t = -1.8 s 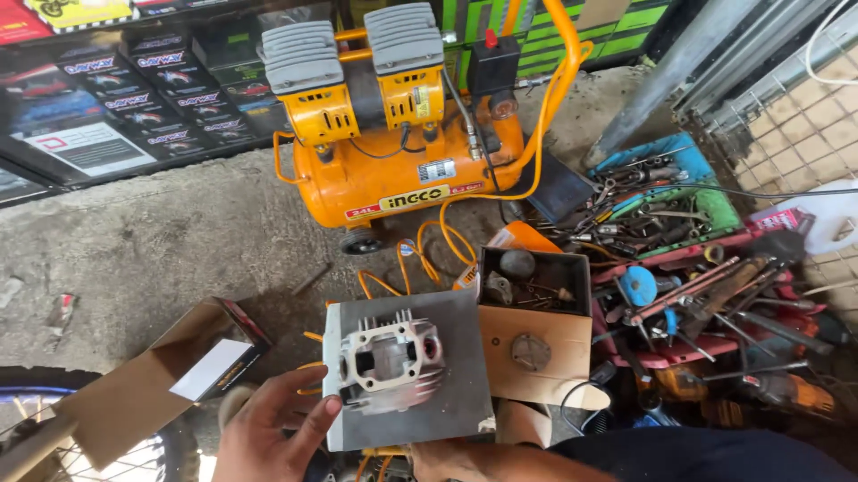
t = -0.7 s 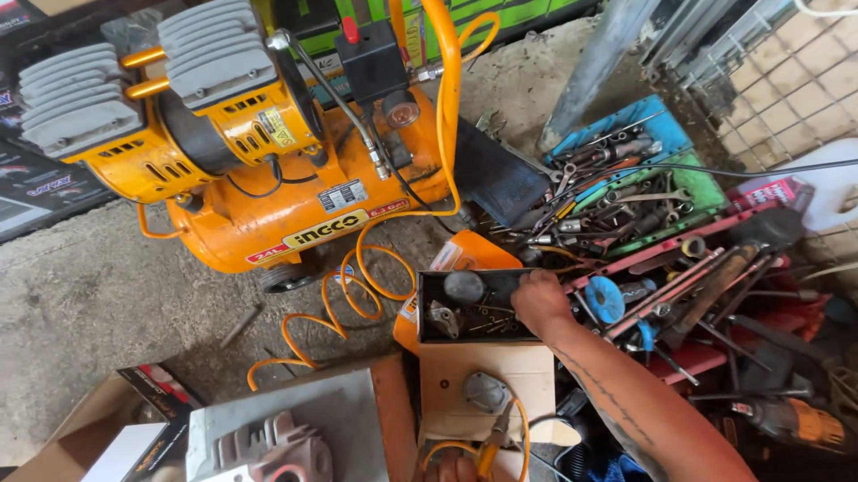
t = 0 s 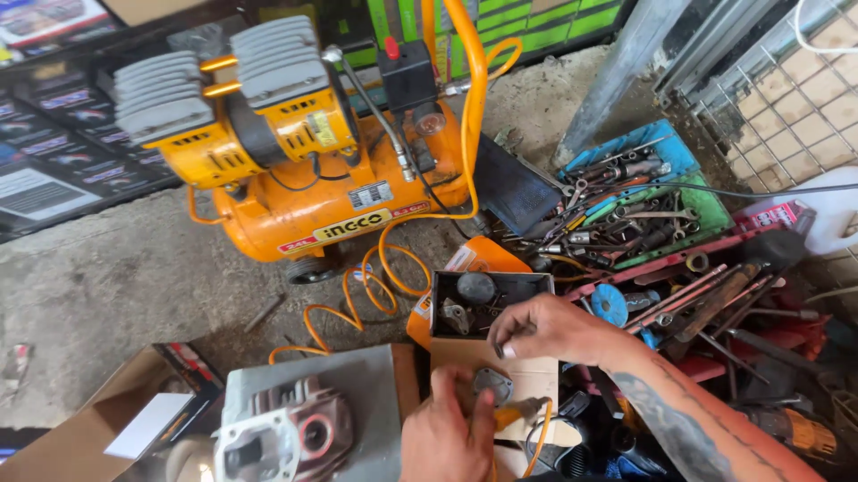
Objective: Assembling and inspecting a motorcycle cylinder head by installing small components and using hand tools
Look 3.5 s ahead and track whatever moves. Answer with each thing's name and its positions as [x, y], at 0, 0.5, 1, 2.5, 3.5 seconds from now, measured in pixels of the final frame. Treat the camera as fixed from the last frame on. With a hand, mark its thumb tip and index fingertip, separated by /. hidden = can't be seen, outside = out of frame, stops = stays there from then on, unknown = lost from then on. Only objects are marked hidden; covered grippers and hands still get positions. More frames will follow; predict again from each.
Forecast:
yellow air blow gun with coiled hose: [511, 415] [439, 471] outside outside outside
small dark metal ring part: [507, 348] [459, 455] outside outside outside
left hand: [486, 399]/[464, 378] outside/[438, 474] outside outside outside
right hand: [511, 352]/[500, 350] [479, 452]/[471, 446] outside outside outside

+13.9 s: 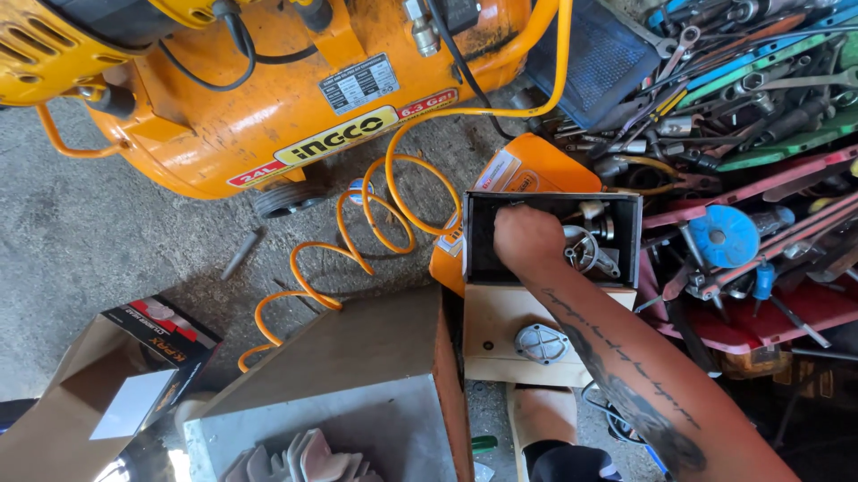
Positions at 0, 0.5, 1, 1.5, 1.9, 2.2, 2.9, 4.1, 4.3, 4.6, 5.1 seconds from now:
silver cylinder head: [300, 463] [300, 463] [300, 463] [300, 463] [300, 463] [300, 463] [300, 463] [300, 463] [300, 463] [300, 463] [276, 442]
right hand: [506, 226]/[514, 237] [631, 257]/[578, 258] outside outside outside outside outside outside outside outside/[409, 451] [296, 382]/[286, 377]

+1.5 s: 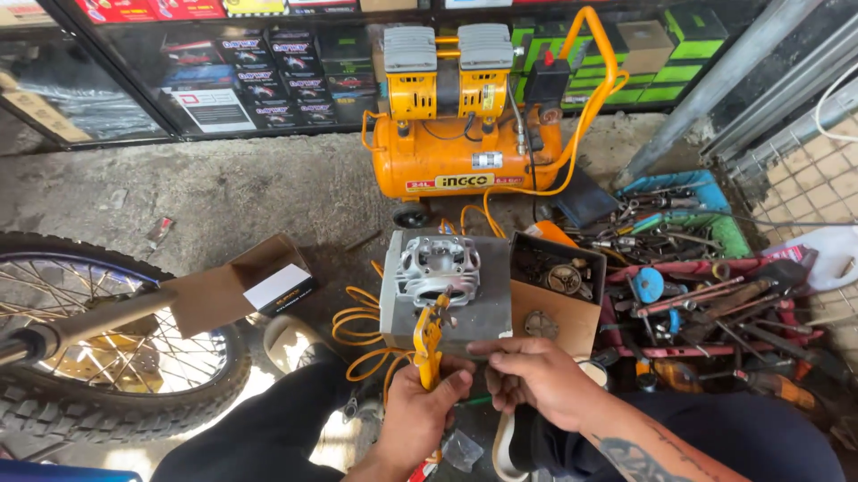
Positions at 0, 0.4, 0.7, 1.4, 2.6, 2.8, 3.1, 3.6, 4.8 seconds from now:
yellow air blow gun with coiled hose: [428, 341] [435, 347] [426, 357] [412, 356] [451, 446] [455, 433] [446, 435] stops
left hand: [465, 378]/[469, 375] [474, 382]/[473, 381] [459, 394]/[460, 397] [447, 383]/[454, 385] [432, 458]/[434, 444] [434, 424]/[430, 422] [430, 333]/[406, 324] [428, 321]/[407, 315] [410, 254]/[405, 256]
right hand: [496, 360]/[472, 356] [487, 384]/[465, 350] [474, 394]/[461, 371] [459, 379]/[459, 372] [514, 303]/[500, 301] [516, 304]/[504, 298] [528, 275]/[523, 267] [482, 229]/[472, 233] [491, 312]/[481, 321]

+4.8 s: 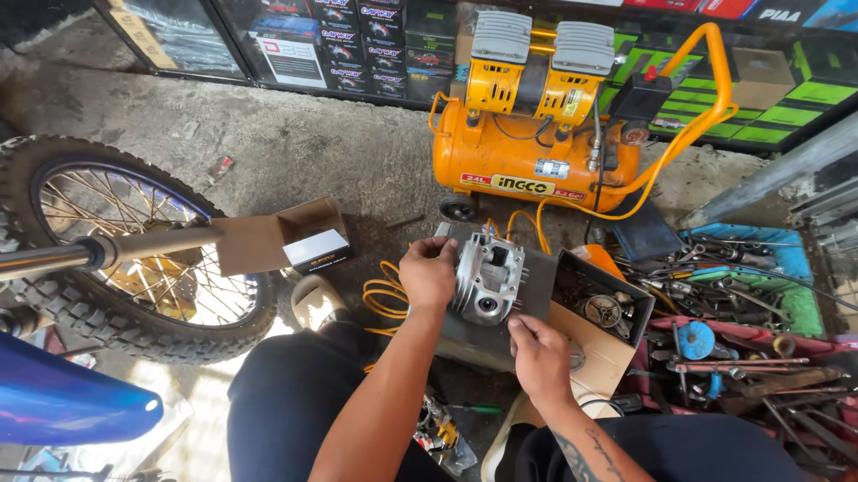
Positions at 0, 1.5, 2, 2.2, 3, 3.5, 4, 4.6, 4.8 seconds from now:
small dark valve component: hidden hidden [517, 343] [512, 340] [496, 329] [498, 334] [500, 307] stops
left hand: [451, 246]/[445, 247] [483, 297]/[457, 297] [503, 349]/[512, 333] [508, 353]/[512, 340] [487, 328]/[492, 337] [495, 328]/[499, 342] [487, 320]/[489, 316] stops
right hand: [518, 323]/[506, 330] [566, 318]/[556, 298] [556, 307]/[510, 317] [568, 301]/[507, 317] [512, 349]/[508, 333] [505, 339]/[506, 329] [511, 308]/[512, 305] [518, 316]/[514, 306] [525, 334]/[515, 304]

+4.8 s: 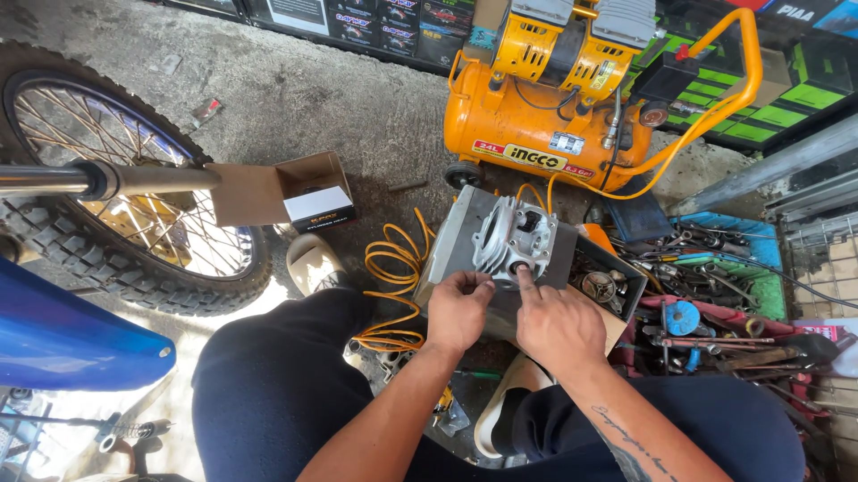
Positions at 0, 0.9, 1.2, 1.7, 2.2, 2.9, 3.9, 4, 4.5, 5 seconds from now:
left hand: [485, 285]/[488, 284] [541, 316]/[536, 306] [531, 322]/[525, 316] [531, 318]/[525, 317] [526, 305]/[519, 314] [507, 299]/[513, 314] [497, 285]/[486, 246] [498, 285]/[486, 248] stops
right hand: [531, 299]/[523, 269] [591, 268]/[532, 275] [573, 292]/[533, 280] [607, 282]/[539, 284] [540, 310]/[527, 272] [526, 311]/[527, 300] [525, 276]/[528, 278] [525, 278]/[529, 278] [527, 271]/[568, 251] [561, 277]/[568, 255]

